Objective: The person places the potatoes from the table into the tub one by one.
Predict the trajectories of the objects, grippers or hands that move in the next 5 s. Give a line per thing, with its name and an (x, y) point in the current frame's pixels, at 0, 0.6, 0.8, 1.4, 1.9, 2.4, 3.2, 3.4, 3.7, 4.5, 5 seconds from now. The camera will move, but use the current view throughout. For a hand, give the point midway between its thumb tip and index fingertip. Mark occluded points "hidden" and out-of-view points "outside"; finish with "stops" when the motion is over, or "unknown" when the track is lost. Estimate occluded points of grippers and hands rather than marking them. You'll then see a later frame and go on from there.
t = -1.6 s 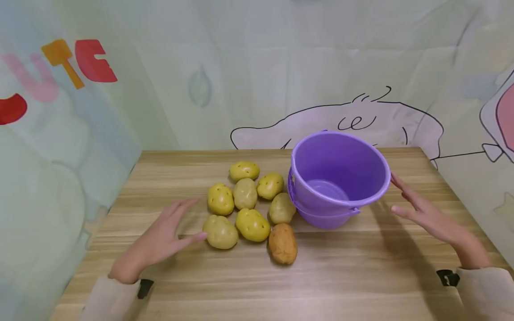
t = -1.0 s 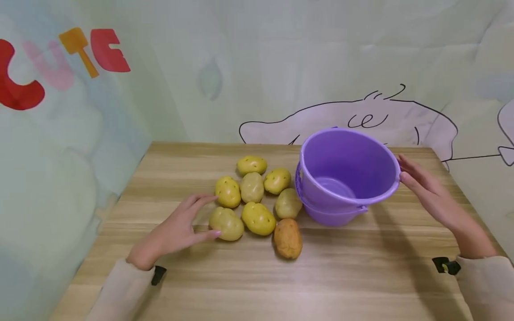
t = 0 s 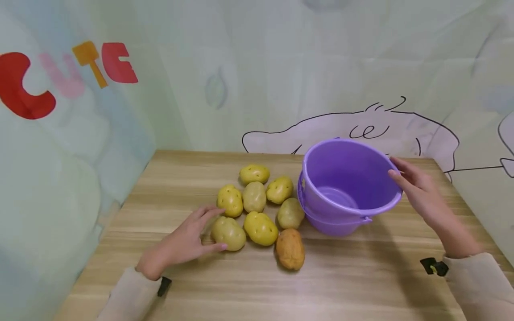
pale tan potato: (228, 234) (228, 234) (228, 234) (230, 237) (229, 238) (226, 237) (223, 228) (224, 224) (226, 219) (239, 202) (249, 193)
left hand: (217, 225) (221, 226) (222, 227) (226, 232) (227, 234) (223, 232) (220, 223) (221, 220) (223, 215) (236, 200) (245, 190)

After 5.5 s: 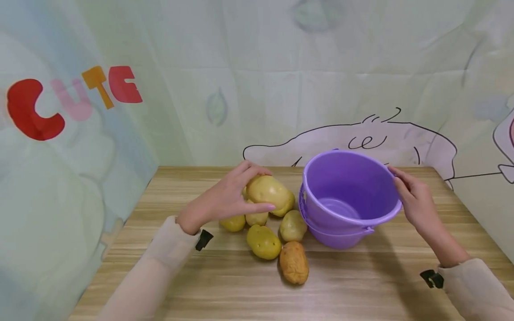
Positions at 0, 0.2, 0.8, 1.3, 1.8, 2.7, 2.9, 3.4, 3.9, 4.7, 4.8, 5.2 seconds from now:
pale tan potato: (267, 193) (275, 189) (294, 182) (308, 177) (314, 174) (331, 177) (334, 178) (338, 182) (337, 188) (343, 213) stops
left hand: (263, 192) (270, 188) (288, 181) (302, 175) (308, 171) (325, 175) (328, 176) (332, 180) (332, 184) (324, 177) (322, 176) (312, 173)

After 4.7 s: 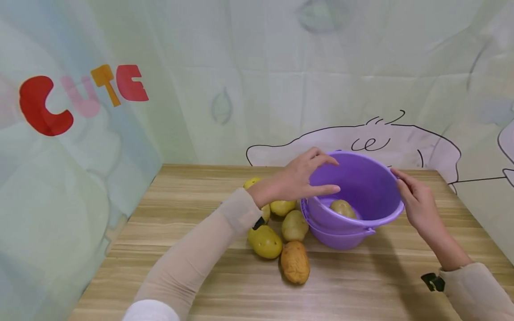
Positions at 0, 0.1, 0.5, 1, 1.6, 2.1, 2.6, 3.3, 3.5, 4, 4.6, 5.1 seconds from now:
left hand: (327, 177) (325, 177) (315, 173) (299, 171) (280, 174) (262, 180) (251, 187) (237, 201) (235, 207) stops

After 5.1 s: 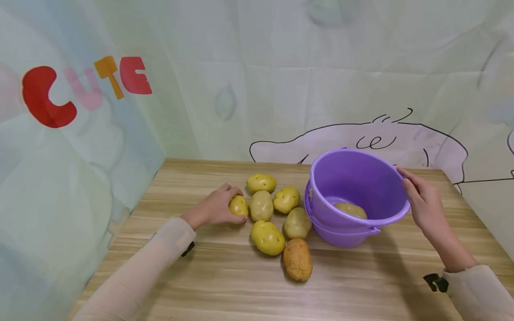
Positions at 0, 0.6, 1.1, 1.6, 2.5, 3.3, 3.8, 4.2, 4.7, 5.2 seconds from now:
yellow spotted potato: (237, 208) (237, 198) (241, 189) (253, 182) (272, 171) (285, 166) (295, 164) (298, 164) (300, 164) (307, 163)
left hand: (236, 205) (236, 197) (240, 187) (252, 181) (272, 171) (285, 166) (295, 164) (298, 164) (300, 163) (305, 162)

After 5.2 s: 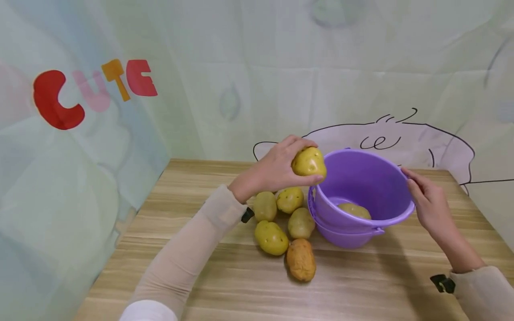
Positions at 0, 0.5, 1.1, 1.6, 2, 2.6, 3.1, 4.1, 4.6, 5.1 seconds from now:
yellow spotted potato: (309, 163) (316, 161) (328, 164) (338, 173) (344, 177) (350, 182) (349, 183) (360, 212) stops
left hand: (308, 163) (315, 160) (327, 163) (337, 173) (342, 178) (348, 182) (349, 185) (325, 165) (305, 157) (284, 161)

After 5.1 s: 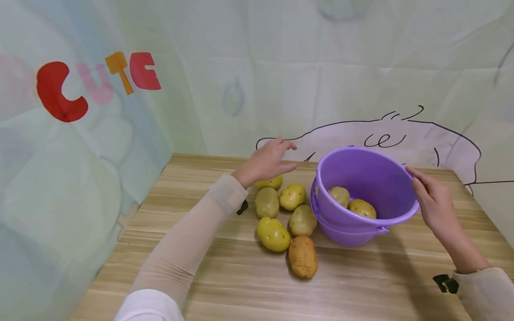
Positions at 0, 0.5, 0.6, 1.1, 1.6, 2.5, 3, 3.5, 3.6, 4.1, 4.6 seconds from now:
oval yellow potato: (269, 183) (269, 183) (269, 183) (269, 183) (269, 183) (275, 178) (278, 177) (277, 176) (276, 175) (278, 170) (279, 167)
left hand: (287, 158) (274, 163) (273, 163) (269, 169) (269, 172) (268, 176) (269, 177) (268, 176) (268, 176) (268, 172) (268, 169)

